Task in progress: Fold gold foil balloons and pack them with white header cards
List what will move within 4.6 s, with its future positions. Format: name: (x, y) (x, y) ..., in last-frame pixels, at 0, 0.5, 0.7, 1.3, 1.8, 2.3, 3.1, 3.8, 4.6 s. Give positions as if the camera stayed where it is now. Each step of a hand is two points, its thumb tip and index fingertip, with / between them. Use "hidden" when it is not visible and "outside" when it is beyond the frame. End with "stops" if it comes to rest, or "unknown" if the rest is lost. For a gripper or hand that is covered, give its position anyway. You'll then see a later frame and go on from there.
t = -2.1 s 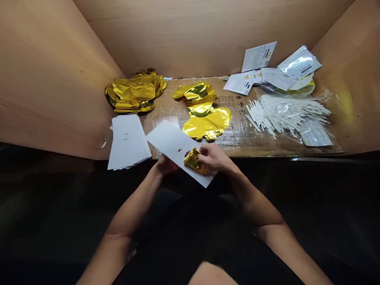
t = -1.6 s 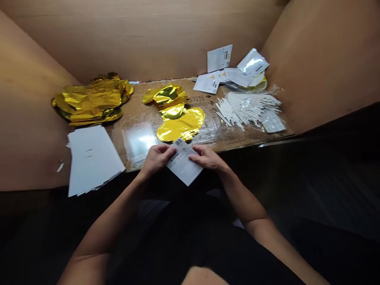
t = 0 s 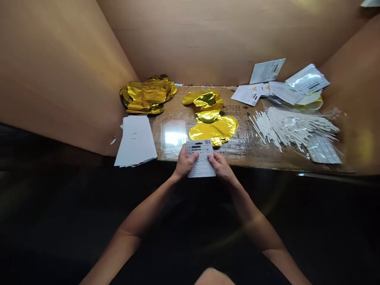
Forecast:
white header card: (201, 158) (206, 158) (206, 158) (206, 161) (193, 179) (203, 169) (227, 156) (237, 150) (237, 146)
clear plastic bag: hidden (180, 136) (180, 135) (156, 122) (182, 152) (195, 160) (227, 157) (237, 152) (238, 148)
left hand: (199, 150)/(194, 144) (181, 138)/(171, 136) (181, 138)/(172, 133) (161, 125)/(155, 127) (187, 145)/(183, 147) (196, 153)/(198, 150) (235, 163)/(232, 158) (238, 163)/(239, 156) (235, 154)/(238, 154)
right hand: (208, 152)/(203, 154) (212, 154)/(208, 154) (212, 155)/(207, 155) (214, 158)/(208, 156) (200, 169)/(194, 172) (211, 164)/(212, 171) (235, 169)/(234, 168) (244, 168)/(243, 175) (263, 159)/(253, 158)

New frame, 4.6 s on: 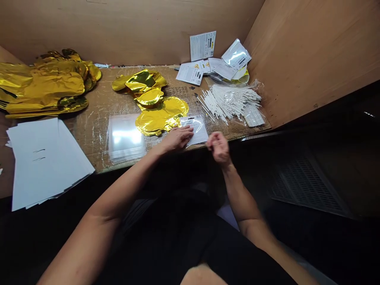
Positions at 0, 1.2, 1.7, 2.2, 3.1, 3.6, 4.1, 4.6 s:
white header card: (194, 130) (221, 68) stops
clear plastic bag: (195, 131) (221, 68) stops
gold foil balloon: (151, 99) (150, 99) (142, 79) (142, 85) (171, 139) (179, 136) (180, 132) (172, 153)
left hand: (191, 139)/(194, 137) (143, 94)/(134, 82) (123, 39)/(122, 36) (140, 89)/(135, 81) (167, 161)/(172, 161) (172, 143)/(174, 134) (174, 139)/(177, 139) (172, 155)/(174, 154)
right hand: (213, 137)/(206, 138) (194, 118)/(195, 113) (198, 98)/(196, 96) (144, 76)/(151, 72) (182, 160)/(177, 159) (189, 136)/(188, 140) (188, 140)/(188, 142) (179, 153)/(179, 149)

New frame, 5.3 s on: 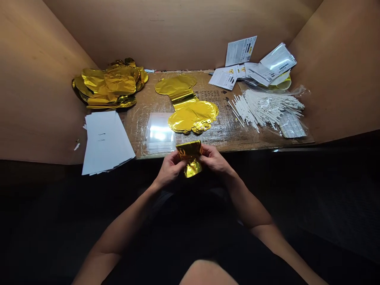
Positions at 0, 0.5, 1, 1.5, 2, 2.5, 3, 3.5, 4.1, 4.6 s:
gold foil balloon: (190, 158) (183, 164) (173, 166) (175, 162) hidden hidden hidden hidden hidden hidden
white header card: hidden (98, 141) (88, 136) (150, 150) (197, 160) (193, 144) (191, 149) (192, 154) (186, 161) (168, 165)
white plastic straw: hidden hidden hidden hidden hidden (235, 118) (204, 146) hidden hidden hidden
clear plastic bag: hidden hidden hidden hidden hidden hidden hidden (161, 130) (134, 125) (153, 142)
left hand: (188, 161)/(187, 153) (139, 143)/(135, 137) (93, 143)/(84, 142) (150, 145)/(163, 150) (189, 146)/(184, 150) (186, 138)/(185, 132) (184, 141)/(183, 137) (167, 133)/(156, 129) (131, 121)/(133, 129) (148, 135)/(157, 137)
right hand: (196, 158)/(194, 155) (182, 159)/(187, 162) (174, 160)/(179, 162) (178, 155)/(182, 158) (197, 153)/(195, 149) (237, 123)/(237, 125) (199, 146)/(205, 151) (201, 150)/(196, 146) (194, 154)/(188, 149) (173, 154)/(172, 157)

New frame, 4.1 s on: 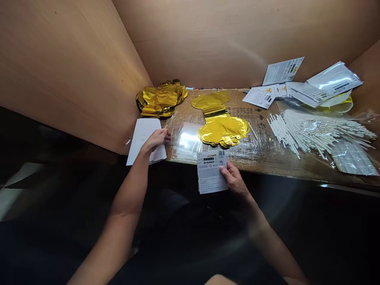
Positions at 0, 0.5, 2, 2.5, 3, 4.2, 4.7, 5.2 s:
white header card: (212, 171) (197, 171) (243, 163) (243, 164) (244, 163) (247, 149) (241, 156) (292, 80)
clear plastic bag: (172, 131) (186, 148) (239, 164) (240, 166) (242, 165) (246, 151) (240, 157) (292, 80)
left hand: (170, 127)/(170, 134) (183, 141)/(189, 144) (242, 173)/(234, 162) (238, 178)/(244, 171) (242, 178)/(246, 172) (243, 157)/(244, 160) (236, 168)/(235, 168) (220, 130)/(217, 128)
right hand: (220, 166)/(214, 161) (202, 162)/(199, 165) (251, 179)/(247, 187) (246, 177)/(242, 178) (248, 175)/(245, 182) (260, 165)/(255, 166) (249, 168)/(253, 171) (280, 109)/(287, 108)

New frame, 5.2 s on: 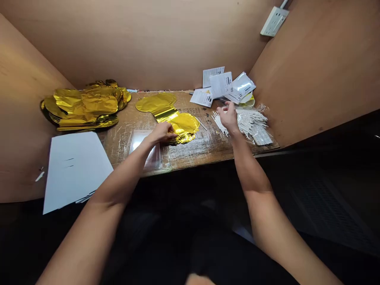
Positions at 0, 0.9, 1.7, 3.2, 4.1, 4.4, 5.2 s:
white header card: (221, 84) (227, 91) stops
clear plastic bag: (221, 84) (227, 91) stops
gold foil balloon: (168, 117) hidden (164, 96) (175, 157) (175, 155) (175, 176) (174, 177)
right hand: (218, 108)/(222, 106) (171, 135)/(171, 131) (172, 134)/(171, 130) (188, 169)/(185, 170) (178, 157)/(182, 160) (176, 173)/(178, 171) (176, 174)/(172, 167)

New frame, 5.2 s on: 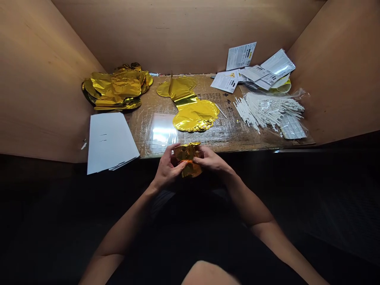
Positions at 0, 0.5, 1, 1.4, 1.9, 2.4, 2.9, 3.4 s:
gold foil balloon: (189, 159) (187, 166) (177, 164) (179, 161) (170, 157) hidden hidden hidden
white header card: hidden hidden (102, 141) (107, 138) (146, 141) (187, 171) (185, 143) (186, 143)
white plastic straw: (221, 111) (221, 111) (221, 111) (221, 111) (221, 111) (221, 111) (219, 108) (196, 137)
left hand: (188, 161)/(182, 146) (179, 168)/(183, 170) (151, 147)/(149, 148) (94, 144)/(77, 140) (143, 153)/(155, 149) (181, 157)/(180, 162) (184, 135)/(180, 134) (178, 132)/(179, 132)
right hand: (191, 157)/(188, 150) (191, 162)/(188, 162) (178, 160)/(186, 164) (182, 158)/(185, 162) (171, 152)/(174, 156) (185, 158)/(188, 161) (219, 112)/(221, 112) (192, 139)/(199, 144)

